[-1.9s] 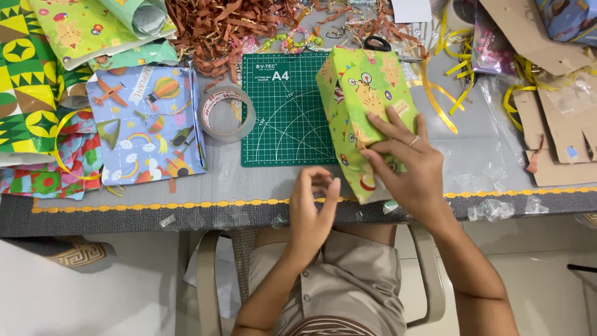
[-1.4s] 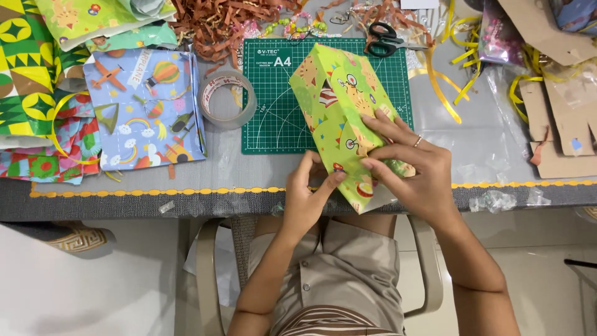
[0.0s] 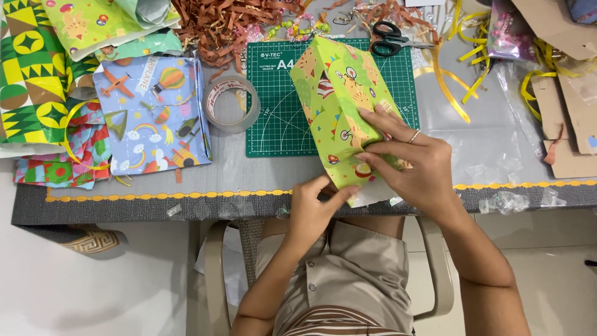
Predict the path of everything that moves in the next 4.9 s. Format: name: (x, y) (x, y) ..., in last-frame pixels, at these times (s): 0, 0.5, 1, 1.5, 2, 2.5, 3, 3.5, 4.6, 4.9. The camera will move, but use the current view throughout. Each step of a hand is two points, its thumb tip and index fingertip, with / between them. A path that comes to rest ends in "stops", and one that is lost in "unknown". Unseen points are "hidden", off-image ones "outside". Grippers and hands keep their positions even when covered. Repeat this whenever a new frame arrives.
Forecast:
box wrapped in green patterned paper: (347, 112) (354, 111) (342, 111) (337, 111) (337, 107) (334, 107) (337, 107) (335, 105) (329, 106) (325, 106)
left hand: (360, 187)/(344, 193) (365, 211)/(345, 214) (340, 169)/(335, 155) (344, 173)/(338, 168) (343, 164)/(345, 160) (344, 164)/(345, 158) (345, 163)/(351, 159) (348, 159)/(360, 154) (347, 158)/(352, 158) (343, 161)/(350, 154)
right hand: (357, 153)/(362, 154) (365, 151)/(371, 151) (343, 164)/(348, 162) (342, 166)/(347, 164) (347, 165)/(356, 158) (356, 168)/(365, 163) (410, 148)/(428, 139) (391, 138)/(392, 136) (375, 141)/(374, 147) (374, 138)/(368, 150)

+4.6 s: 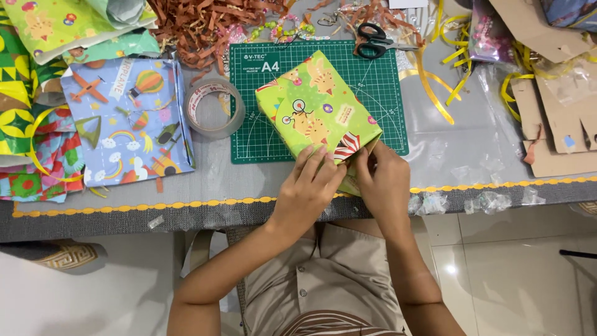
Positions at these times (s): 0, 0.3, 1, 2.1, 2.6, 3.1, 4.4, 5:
box wrapped in green patterned paper: (318, 113) (314, 112) (315, 115) (305, 109) (284, 112) stops
left hand: (338, 165)/(343, 166) (333, 168)/(341, 162) (356, 160)/(337, 157) (336, 147)/(338, 134) (305, 160)/(298, 148) (303, 161)/(297, 150) (302, 160)/(296, 150) (303, 163)/(302, 153)
right hand: (365, 148)/(363, 154) (364, 145)/(358, 156) (370, 157)/(352, 153) (373, 130)/(364, 130) (342, 143)/(350, 150) (337, 144)/(350, 144) (325, 193)/(344, 196) (340, 172)/(314, 190)

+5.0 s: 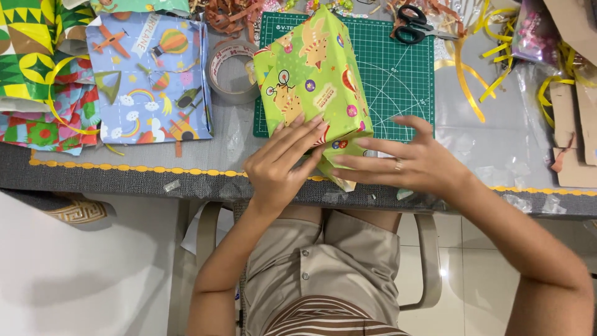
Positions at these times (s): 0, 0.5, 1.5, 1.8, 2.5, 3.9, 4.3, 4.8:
box wrapped in green patterned paper: (312, 87) (315, 88) (328, 87) (335, 86) (343, 84) (342, 92) stops
left hand: (327, 140)/(328, 129) (335, 144)/(340, 128) (348, 147)/(335, 131) (342, 160)/(339, 124) (329, 155)/(303, 125) (339, 180)/(326, 163) (348, 157)/(339, 153) (350, 153)/(346, 152)
right hand: (363, 155)/(334, 170) (347, 152)/(331, 163) (346, 147)/(341, 145) (350, 142)/(340, 141) (356, 141)/(352, 140) (350, 150)/(343, 150) (351, 157)/(345, 153) (355, 153)/(355, 153)

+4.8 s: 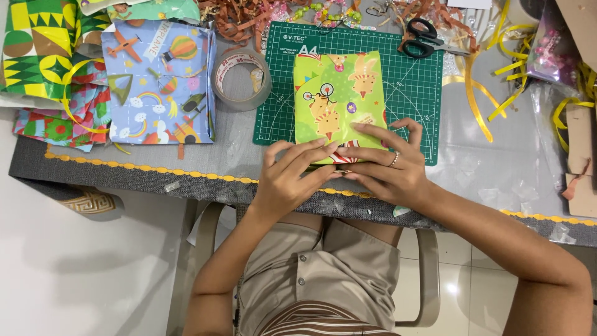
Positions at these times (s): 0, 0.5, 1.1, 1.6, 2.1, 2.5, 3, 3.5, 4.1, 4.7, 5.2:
black-handled scissors: (432, 43) (432, 43) (432, 43) (432, 43) (432, 43) (432, 43) (432, 43) (423, 41) (428, 85) (506, 93) (545, 117)
left hand: (342, 171)/(338, 170) (339, 170)/(339, 170) (324, 171)/(327, 157) (331, 168)/(332, 157) (328, 163)/(333, 162) (338, 180)/(337, 163) (336, 164)/(337, 164) (339, 166)/(336, 167) (342, 171)/(343, 168) (324, 145)/(332, 145) (266, 90)/(272, 87)
right hand: (347, 171)/(347, 171) (348, 167)/(347, 169) (347, 169)/(345, 171) (347, 168)/(347, 170) (345, 170)/(344, 175) (346, 166)/(347, 168) (349, 161)/(356, 165) (428, 48)/(415, 24) (434, 96)/(449, 102) (478, 107)/(512, 89) (496, 118)/(535, 117)

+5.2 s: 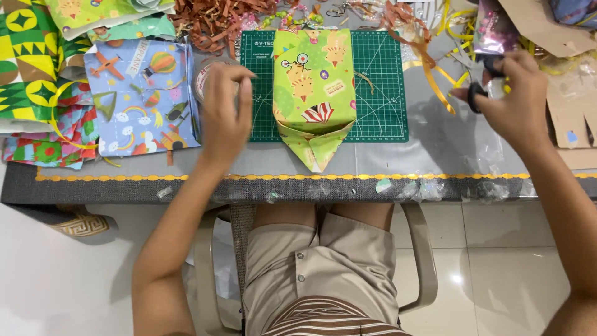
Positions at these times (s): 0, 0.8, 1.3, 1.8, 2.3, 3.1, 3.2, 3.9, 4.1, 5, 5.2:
black-handled scissors: (494, 82) outside outside outside outside outside outside outside outside outside outside
roll of clear tape: (216, 88) outside outside outside outside outside outside outside outside outside outside
left hand: (244, 80)/(250, 79) outside outside outside outside outside outside outside outside outside outside
right hand: (454, 89)/(486, 83) outside outside outside outside outside outside outside outside outside outside

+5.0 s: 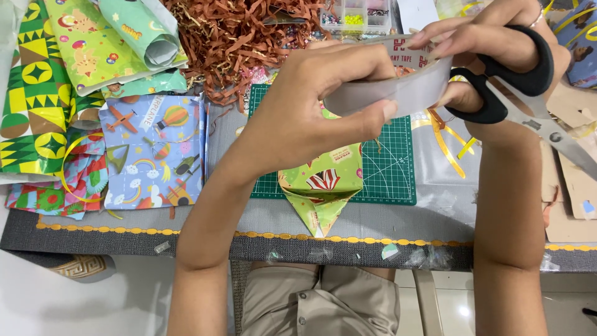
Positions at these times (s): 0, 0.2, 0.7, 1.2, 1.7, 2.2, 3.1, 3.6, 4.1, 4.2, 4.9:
black-handled scissors: (524, 107) (518, 106) (525, 108) (538, 111) (530, 130) (525, 123) (472, 130) (494, 121) (509, 94) (510, 93) (443, 102)
roll of clear tape: (389, 78) (386, 75) (389, 82) (398, 82) (405, 163) (419, 210) (387, 206) (404, 202) (421, 176) (422, 175) (373, 171)
left hand: (395, 103)/(373, 104) (410, 85)/(372, 94) (412, 84)/(376, 115) (397, 116)/(374, 116) (417, 217)/(396, 144) (444, 166)/(434, 188) (422, 214)/(414, 167) (437, 209)/(419, 170) (438, 144)/(430, 164) (435, 144)/(433, 160) (398, 129)/(382, 119)
right hand: (439, 99)/(443, 50) (440, 92)/(438, 42) (444, 92)/(436, 48) (452, 98)/(446, 47) (441, 147)/(412, 110) (448, 157)/(393, 141) (408, 158)/(386, 144) (423, 148)/(398, 134) (433, 129)/(392, 127) (433, 127)/(390, 125) (381, 136)/(363, 126)

